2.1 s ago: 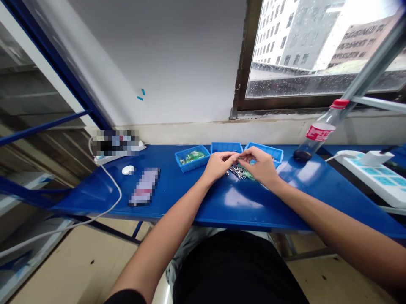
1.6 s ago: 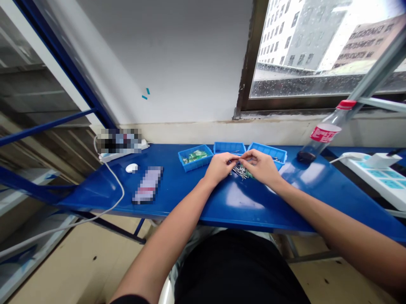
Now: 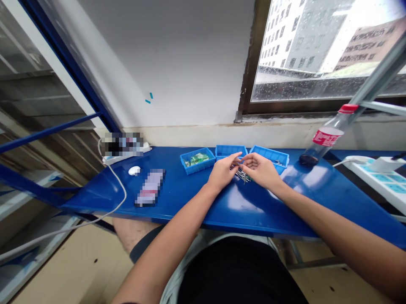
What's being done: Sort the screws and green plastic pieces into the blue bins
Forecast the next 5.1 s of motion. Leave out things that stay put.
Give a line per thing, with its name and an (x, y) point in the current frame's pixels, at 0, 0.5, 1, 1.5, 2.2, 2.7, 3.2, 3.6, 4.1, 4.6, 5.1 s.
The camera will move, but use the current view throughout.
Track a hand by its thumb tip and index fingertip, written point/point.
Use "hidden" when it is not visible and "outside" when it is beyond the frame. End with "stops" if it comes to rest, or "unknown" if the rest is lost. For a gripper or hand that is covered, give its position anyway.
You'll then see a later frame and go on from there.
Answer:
small metal screw: (240, 163) (243, 161) (240, 162) (240, 160) (253, 153) hidden hidden hidden hidden hidden hidden
green plastic piece in clear wrap: hidden hidden hidden hidden hidden hidden hidden hidden (248, 170) (247, 163) (242, 163)
left hand: (238, 168)/(243, 154) (243, 163)/(244, 164) (237, 167)/(242, 163) (238, 164)/(236, 154) (237, 169)/(240, 163) (234, 166)/(239, 162) (236, 166)/(240, 162) (236, 166)/(240, 162) (236, 166)/(240, 162) (243, 170)/(242, 154) (238, 167)/(241, 160)
right hand: (240, 166)/(243, 163) (243, 166)/(241, 162) (239, 164)/(242, 162) (241, 163)/(244, 156) (255, 155)/(253, 152) (250, 171)/(248, 170) (249, 171)/(246, 170) (251, 169)/(248, 170) (250, 168)/(247, 169) (253, 161)/(249, 161) (246, 167)/(245, 163)

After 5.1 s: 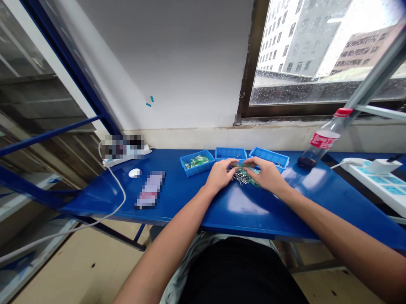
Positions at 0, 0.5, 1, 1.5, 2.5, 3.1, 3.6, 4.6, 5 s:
left hand: (237, 169)/(240, 162) (239, 166)/(237, 157) (239, 167)/(243, 162) (243, 168)/(240, 166) (244, 169)/(239, 159) (243, 170)/(241, 163) (242, 167)/(241, 160) (241, 166)/(239, 163) (236, 164)/(233, 155)
right hand: (245, 169)/(244, 165) (245, 166)/(248, 159) (249, 159)/(247, 153) (244, 167)/(243, 165) (243, 167)/(243, 165) (245, 164)/(243, 164) (244, 167)/(245, 165) (245, 165)/(248, 159) (246, 164)/(248, 159)

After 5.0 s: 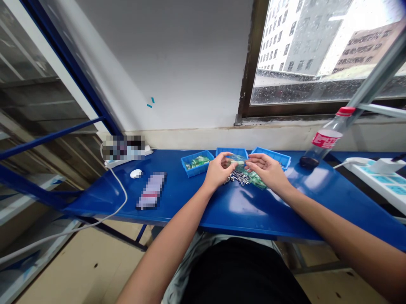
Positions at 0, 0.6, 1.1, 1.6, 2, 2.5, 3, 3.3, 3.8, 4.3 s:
green plastic piece in clear wrap: (237, 160) (209, 158) (205, 158) (201, 159) stops
small metal screw: hidden hidden (231, 179) (244, 165) (242, 164) (242, 163) (241, 165) (238, 166) (240, 167) (242, 164)
left hand: (237, 164)/(234, 155) (207, 156)/(207, 154) (213, 155)/(213, 154) (241, 169)/(244, 167) (239, 168)/(245, 166) (239, 167)/(243, 166) (241, 168)/(244, 167) (238, 170)/(242, 166) (239, 170)/(242, 165) (239, 166)/(236, 154)
right hand: (247, 164)/(249, 159) (244, 170)/(243, 166) (235, 183)/(229, 183) (245, 166)/(249, 162) (243, 167)/(246, 163) (244, 167)/(247, 159) (242, 168)/(241, 165) (243, 168)/(239, 165) (241, 169)/(243, 166) (243, 167)/(246, 161)

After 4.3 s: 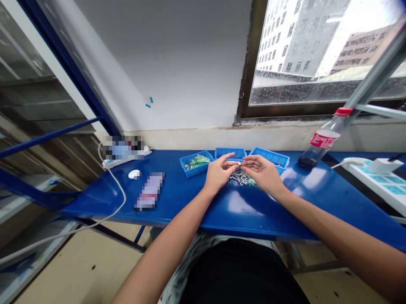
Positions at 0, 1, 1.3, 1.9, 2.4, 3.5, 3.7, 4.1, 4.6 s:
small metal screw: (240, 165) (241, 164) (240, 164) (242, 162) (242, 163) (263, 154) hidden hidden hidden
left hand: (238, 166)/(235, 154) (240, 167)/(239, 155) (239, 167)/(239, 156) (240, 168)/(240, 161) (240, 166)/(241, 164) (236, 176)/(236, 170) (235, 175)/(236, 171) (232, 173)/(234, 168) (228, 170)/(230, 169)
right hand: (242, 168)/(245, 161) (245, 164)/(244, 161) (244, 165)/(243, 161) (243, 167)/(245, 158) (244, 166)/(248, 158) (263, 157)/(260, 155) (259, 158)/(257, 158) (252, 164)/(250, 165) (243, 174)/(240, 174)

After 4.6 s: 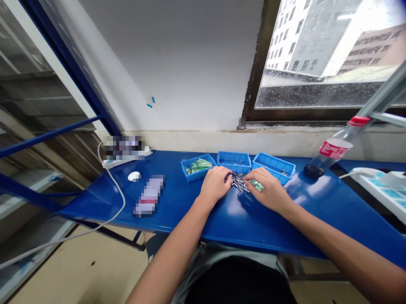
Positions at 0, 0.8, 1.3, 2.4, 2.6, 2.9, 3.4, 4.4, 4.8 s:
small metal screw: hidden (231, 186) (233, 177) (240, 171) stops
left hand: (231, 176)/(234, 175) (221, 178)/(227, 176) (225, 172)/(230, 169) (240, 174)/(240, 168) (238, 175)/(240, 169) (236, 175)/(241, 167) (243, 174)/(244, 174) (240, 173)/(241, 167) (240, 175)/(244, 172)
right hand: (248, 182)/(244, 182) (234, 188)/(233, 190) (238, 183)/(232, 181) (242, 176)/(241, 176) (241, 176)/(241, 173) (240, 176)/(242, 172) (241, 177)/(241, 173) stops

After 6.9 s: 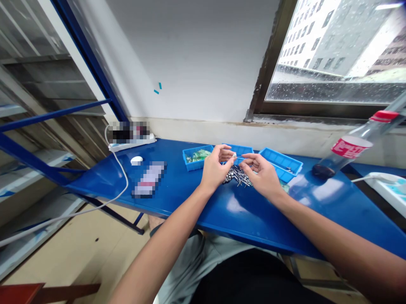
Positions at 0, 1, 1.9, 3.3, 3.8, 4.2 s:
small metal screw: (240, 158) (241, 158) (252, 153) hidden hidden hidden
left hand: (236, 159)/(231, 151) (240, 168)/(240, 160) (231, 169)/(233, 168) (238, 165)/(243, 156) (240, 165)/(243, 163) (240, 164)/(243, 162)
right hand: (241, 164)/(242, 157) (246, 162)/(243, 160) (253, 158)/(252, 156) (243, 168)/(242, 164) (242, 164)/(243, 161) (242, 164)/(243, 163)

